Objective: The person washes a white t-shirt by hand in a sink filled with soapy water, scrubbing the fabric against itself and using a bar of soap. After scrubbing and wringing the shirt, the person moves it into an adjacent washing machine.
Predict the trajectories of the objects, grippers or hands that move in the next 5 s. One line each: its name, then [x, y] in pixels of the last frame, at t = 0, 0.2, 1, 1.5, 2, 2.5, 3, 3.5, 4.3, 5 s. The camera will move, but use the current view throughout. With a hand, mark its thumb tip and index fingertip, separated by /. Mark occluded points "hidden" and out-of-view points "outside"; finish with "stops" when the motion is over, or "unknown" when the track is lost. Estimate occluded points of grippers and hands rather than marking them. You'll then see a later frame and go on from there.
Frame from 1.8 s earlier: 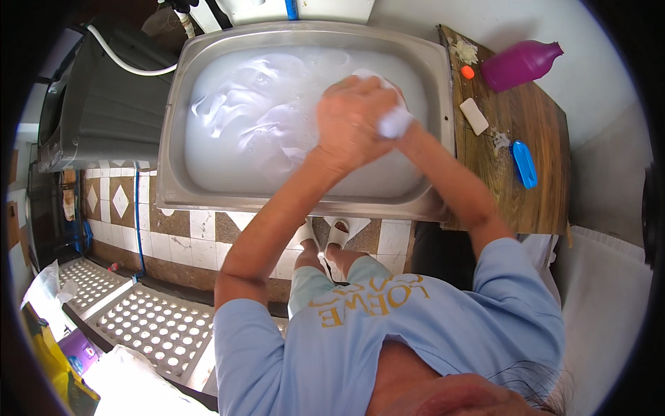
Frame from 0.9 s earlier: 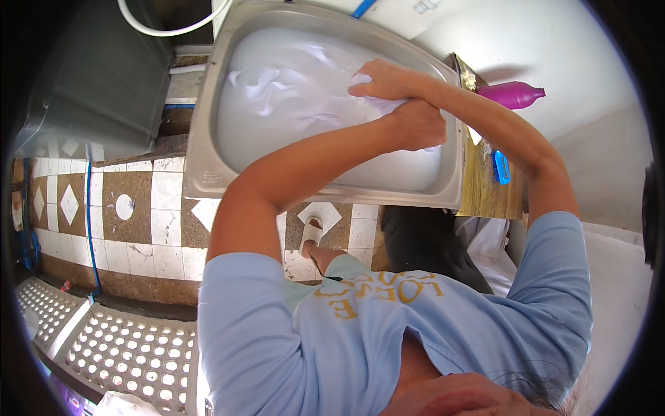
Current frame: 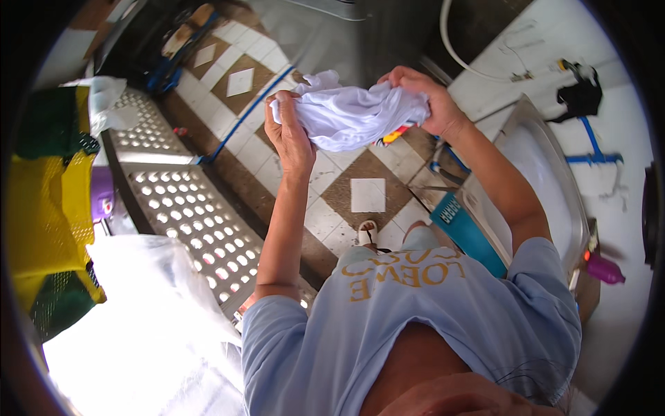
white t-shirt with red and yellow logo: [351, 116] [298, 116] [188, 58] [144, 37] [164, 13] [157, 8] [152, 28] [143, 12] outside [166, 7]
left hand: [284, 94]/[299, 98] [227, 102]/[248, 100] [157, 74]/[168, 62] [100, 77]/[109, 69] [132, 84]/[140, 90] [121, 67]/[130, 70] [137, 37]/[136, 42] [122, 22]/[126, 20] [124, 1]/[126, 4] [138, 12]/[145, 8]
right hand: [407, 82]/[397, 82] [351, 92]/[331, 87] [185, 39]/[180, 28] [146, 2]/outside unknown

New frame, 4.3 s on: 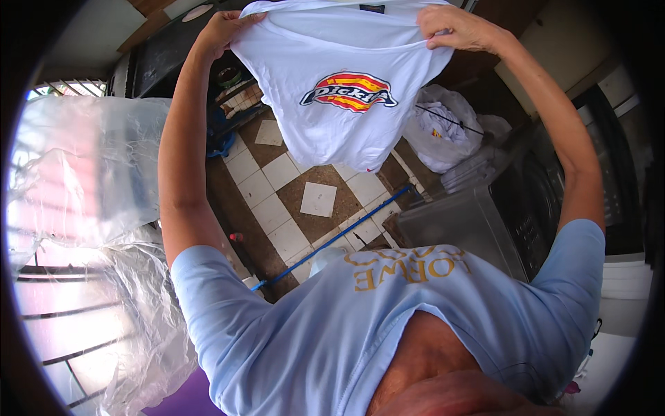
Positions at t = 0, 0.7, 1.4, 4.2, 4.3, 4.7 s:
white t-shirt with red and yellow logo: [343, 85] [346, 119] [343, 132] hidden [551, 201] [536, 218]
left hand: [255, 17]/[250, 25] [261, 60]/[278, 61] [312, 65]/[319, 71] unknown
right hand: [426, 49]/[431, 39] [412, 79]/[411, 80] [404, 79]/[375, 61] unknown

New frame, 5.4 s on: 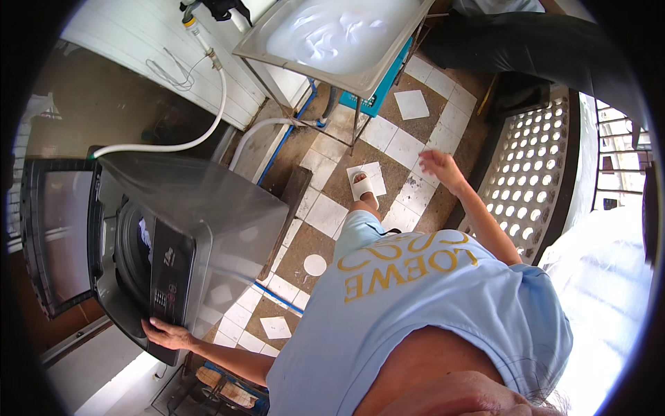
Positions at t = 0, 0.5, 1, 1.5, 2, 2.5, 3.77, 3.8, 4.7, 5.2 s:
white t-shirt with red and yellow logo: [330, 31] [330, 31] [330, 31] [330, 31] [330, 31] [330, 48] [343, 27] stops
left hand: [150, 321]/[142, 321] [258, 258]/[262, 264] [332, 85]/[322, 80] [332, 90]/[324, 83] [334, 88]/[328, 84] [354, 85]/[349, 84] [307, 60]/[299, 67] [304, 60]/[296, 69] [287, 59]/[283, 62] [303, 42]/[299, 41]
right hand: [425, 163]/[420, 157] [429, 72]/[424, 68] [395, 8]/[389, 5] [363, 6]/[358, 4] [353, 14]/[347, 11] [318, 29]/[307, 26] [330, 0]/[327, 5] [331, 2]/[328, 6] outside [346, 12]/[341, 14]

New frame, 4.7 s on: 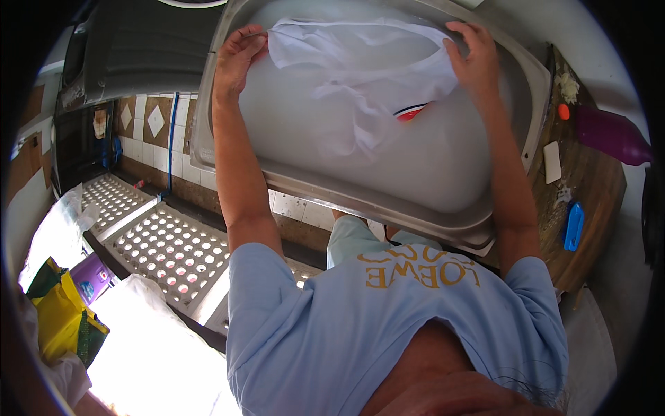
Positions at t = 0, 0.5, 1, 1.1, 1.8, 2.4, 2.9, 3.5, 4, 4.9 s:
white t-shirt with red and yellow logo: [362, 81] [366, 82] [373, 83] [373, 84] [371, 82] [378, 83] [377, 83] [372, 87] [359, 83] [353, 77]
left hand: [264, 35]/[263, 33] [296, 41]/[301, 34] [284, 57]/[298, 52] [281, 58]/[295, 54] [273, 49]/[269, 37] [361, 91]/[366, 82] [371, 94]/[375, 80] [373, 91]/[374, 85] [216, 109]/[217, 101] [247, 231]/[239, 229]
right hand: [445, 39]/[448, 29] [408, 83]/[402, 76] [439, 66]/[435, 62] [439, 72]/[436, 69] [425, 71]/[426, 66] [441, 52]/[445, 51] [391, 89]/[386, 70] [388, 89]/[384, 67] [390, 84]/[384, 70] [341, 47]/[347, 13]

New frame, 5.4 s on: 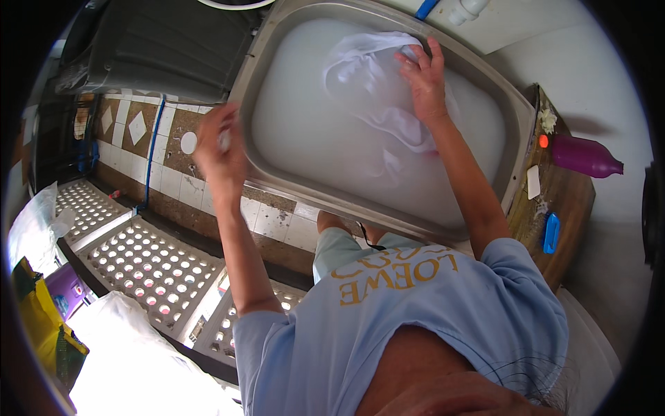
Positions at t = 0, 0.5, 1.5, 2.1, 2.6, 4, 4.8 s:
white t-shirt with red and yellow logo: [382, 92] [397, 82] [397, 101] [415, 109] [429, 96] [407, 114] [363, 110]
left hand: [234, 120]/[236, 103] [342, 80]/[336, 69] [302, 20]/[301, 27] outside/[375, 3] [381, 98]/[371, 77] [336, 99]/[347, 104] [257, 83]/[257, 67]
right hand: [407, 66]/[426, 40] [483, 58]/[464, 27] [456, 93]/[461, 97] [472, 95]/[473, 81] [506, 64]/[493, 50] [344, 180]/[356, 151] [432, 130]/[447, 122]

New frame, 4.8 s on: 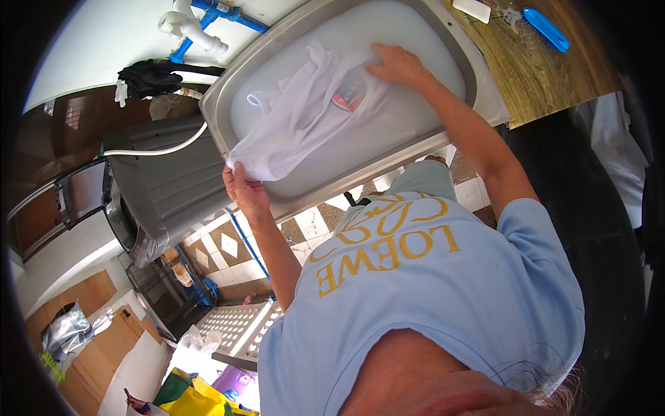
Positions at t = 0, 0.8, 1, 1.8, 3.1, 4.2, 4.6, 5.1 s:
white t-shirt with red and yellow logo: [310, 112] [321, 109] [320, 110] [327, 97] [319, 112] [329, 98] [317, 102] [305, 97]
left hand: [238, 165]/[232, 156] [333, 98]/[328, 96] [330, 97]/[325, 93] [319, 100]/[318, 96] [356, 131]/[349, 125] [289, 139]/[289, 133] [261, 121]/[268, 111] [261, 96]/[267, 96]
right hand: [371, 69]/[377, 51] [355, 75]/[358, 67] [343, 78]/[344, 69] [343, 56]/[346, 58] [356, 76]/[357, 77] [343, 13]/[334, 11] [290, 83]/[275, 73] [282, 59]/[283, 67]

